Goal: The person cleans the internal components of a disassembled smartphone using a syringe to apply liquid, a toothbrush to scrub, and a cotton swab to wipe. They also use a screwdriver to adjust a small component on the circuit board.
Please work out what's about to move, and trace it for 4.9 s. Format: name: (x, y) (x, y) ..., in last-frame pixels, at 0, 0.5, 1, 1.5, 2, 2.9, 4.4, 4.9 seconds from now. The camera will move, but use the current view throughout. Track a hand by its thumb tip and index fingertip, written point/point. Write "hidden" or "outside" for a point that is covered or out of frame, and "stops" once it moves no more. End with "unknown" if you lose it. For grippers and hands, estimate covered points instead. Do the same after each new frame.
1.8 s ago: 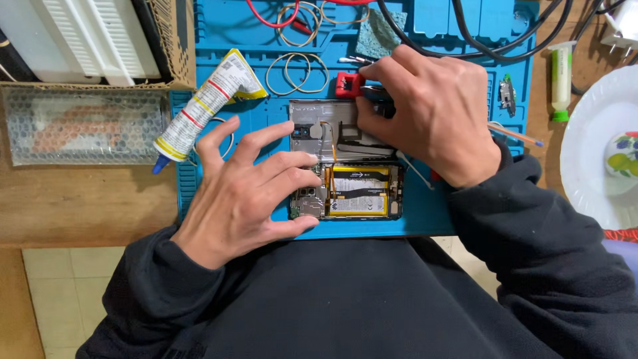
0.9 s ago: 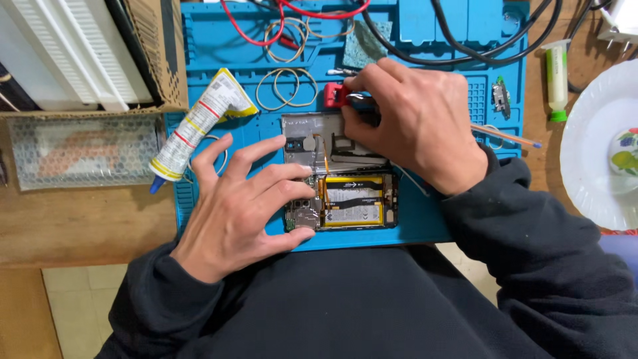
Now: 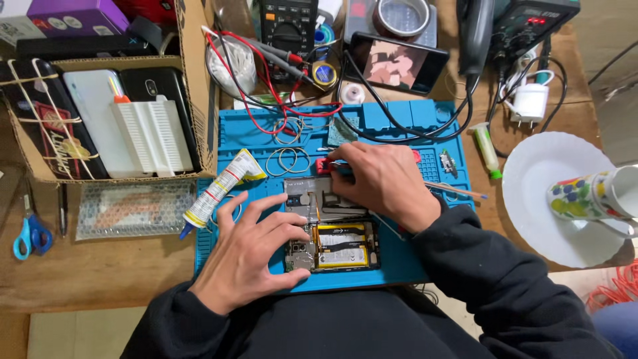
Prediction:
metal tweezers: (341, 168) (367, 174) (398, 181) (373, 199) (374, 199) (391, 203) (365, 218) (370, 228)
black plastic phone component strip: (344, 210) (344, 210) (344, 210) (344, 210) (344, 210) (353, 220) (342, 243) (335, 212)
left hand: (305, 272)/(303, 242) (306, 272)/(303, 237) (308, 259)/(302, 238) (308, 254)/(302, 240) (308, 250)/(303, 240) (350, 224)/(347, 220) (328, 242)/(328, 242) (312, 225)/(327, 240)
right hand: (334, 171)/(338, 158) (397, 165)/(400, 165) (386, 195)/(394, 185) (378, 202)/(382, 192) (372, 203)/(384, 197) (390, 200)/(408, 191) (362, 220)/(377, 239) (356, 248)/(356, 244)

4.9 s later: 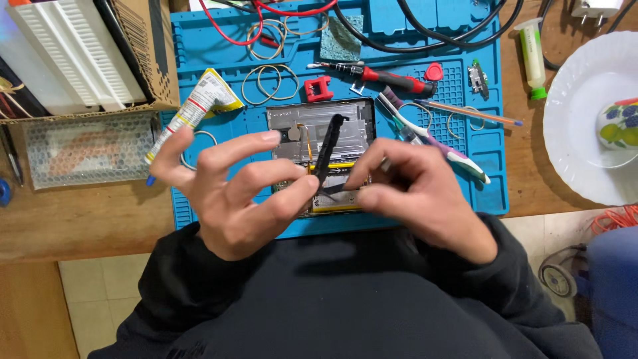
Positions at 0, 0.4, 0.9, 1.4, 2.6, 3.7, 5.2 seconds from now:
metal tweezers: (371, 171) (376, 183) (366, 186) (362, 189) (356, 153) stops
black plastic phone component strip: (328, 148) (332, 161) (328, 168) (325, 175) (325, 168) (319, 179) (321, 183)
purple and white toothbrush: (436, 143) (436, 143) (436, 143) (436, 143) (436, 131) (391, 203) (394, 152)
left hand: (292, 170)/(313, 188) (341, 214)/(309, 147) (345, 225)/(317, 125) (347, 215)/(320, 140) (348, 205)/(318, 119) (339, 227)/(301, 119) (342, 229)/(296, 121)
right hand: (353, 195)/(353, 189) (342, 196)/(359, 205) (346, 197)/(363, 213) (343, 201)/(355, 214) (442, 141)/(449, 142) (408, 201)/(389, 187) (403, 155)/(404, 135)

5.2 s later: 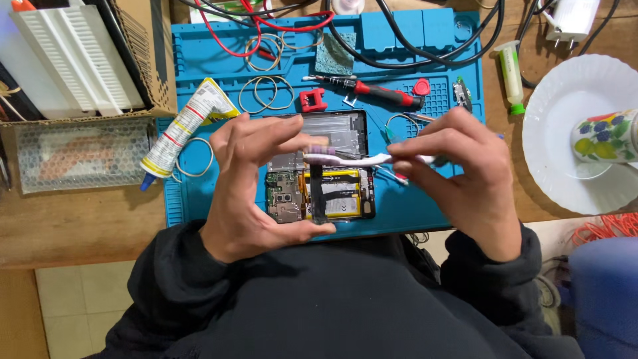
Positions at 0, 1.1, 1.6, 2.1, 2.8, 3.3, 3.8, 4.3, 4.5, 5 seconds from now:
metal tweezers: (350, 160) (350, 160) (350, 160) (342, 159) (385, 158) (363, 163) (364, 164) (358, 163) (362, 158) (367, 164)
black plastic phone component strip: (317, 187) (310, 174) (314, 173) (314, 173) (317, 176) (316, 178) (313, 178) (312, 178) (311, 178) (322, 175)
purple and white toothbrush: (387, 159) (386, 194) (399, 135) (404, 118) stops
white cotton swab: (390, 175) (390, 175) (390, 175) (373, 182) (353, 192) stops
left hand: (336, 233)/(295, 129) (334, 221)/(289, 125) (333, 215)/(300, 124) (333, 215)/(302, 130) (340, 221)/(296, 132) (341, 222)/(295, 134) (338, 226)/(291, 132) (336, 227)/(288, 134) (336, 227)/(288, 134) (339, 232)/(295, 128)
right hand: (394, 164)/(395, 145) (396, 194)/(387, 184) (395, 143)/(415, 134) (362, 170)/(374, 152) (398, 154)/(408, 156) (378, 159)/(391, 166) (380, 160)/(396, 165) (376, 158)/(377, 173) (383, 156)/(384, 168) (382, 160)/(385, 177)

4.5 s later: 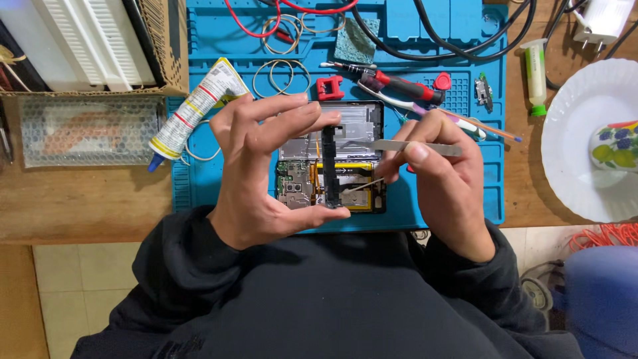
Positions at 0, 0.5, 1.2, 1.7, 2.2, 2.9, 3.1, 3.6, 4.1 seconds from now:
metal tweezers: (404, 147) (408, 153) (565, 92) (535, 90) (488, 123) (436, 129) (426, 149) (310, 205) (268, 164)
black plastic phone component strip: (330, 167) (342, 164) (511, 91) (491, 87) stops
left hand: (354, 219)/(312, 118) (356, 224)/(319, 112) (353, 194)/(334, 116) (351, 194)/(336, 123) (314, 156)/(303, 117) (258, 147)/(257, 112) (273, 155)/(275, 118) (308, 209)/(300, 201) (273, 172)/(280, 145)
right hand: (409, 147)/(406, 160) (407, 151)/(408, 169) (564, 96)/(575, 115) (528, 93)/(551, 104) (493, 124)/(491, 138) (455, 135)/(457, 133) (437, 149)/(434, 143) (317, 206)/(318, 208) (456, 149)/(442, 164)

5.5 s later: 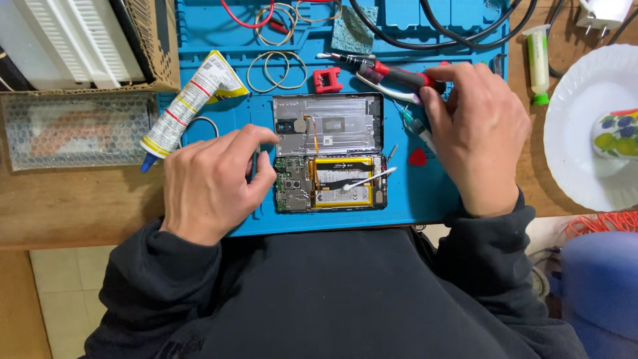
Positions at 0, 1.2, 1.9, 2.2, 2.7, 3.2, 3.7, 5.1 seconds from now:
red and black screwdriver: (393, 73) (384, 146) (406, 164) (438, 156) (578, 112) (415, 181) (460, 97) (412, 155)
left hand: (255, 151)/(270, 144) (317, 168)/(310, 146) (325, 177)/(316, 171) (333, 174)/(333, 186) (344, 181)/(341, 193) (358, 178)/(355, 184) (342, 169)/(349, 175) (311, 174)/(316, 177)
right hand: (426, 91)/(435, 78) (433, 139)/(415, 146) (472, 130)/(458, 172) (494, 149)/(474, 142) (581, 125)/(547, 113) (368, 194)/(380, 184) (436, 108)/(468, 119) (407, 167)/(432, 169)

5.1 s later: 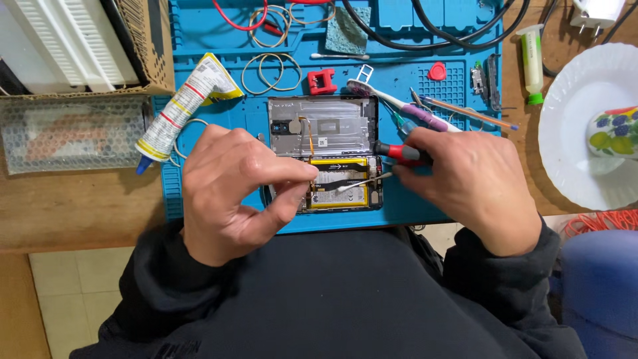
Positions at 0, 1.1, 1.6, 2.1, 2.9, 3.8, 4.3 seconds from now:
red and black screwdriver: (407, 154) (413, 152) (396, 204) (400, 195) (402, 176) (418, 143) (435, 153)
left hand: (304, 173)/(308, 177) (237, 171)/(233, 184) (366, 192)/(358, 206) (363, 194)/(380, 184) (365, 198)/(363, 195) (332, 179)/(314, 174) (341, 179)/(333, 174)
right hand: (402, 165)/(427, 167) (410, 168)/(426, 157) (395, 223)/(385, 206) (362, 208)/(379, 209) (378, 205)/(374, 201) (446, 131)/(410, 137) (435, 148)/(425, 142)

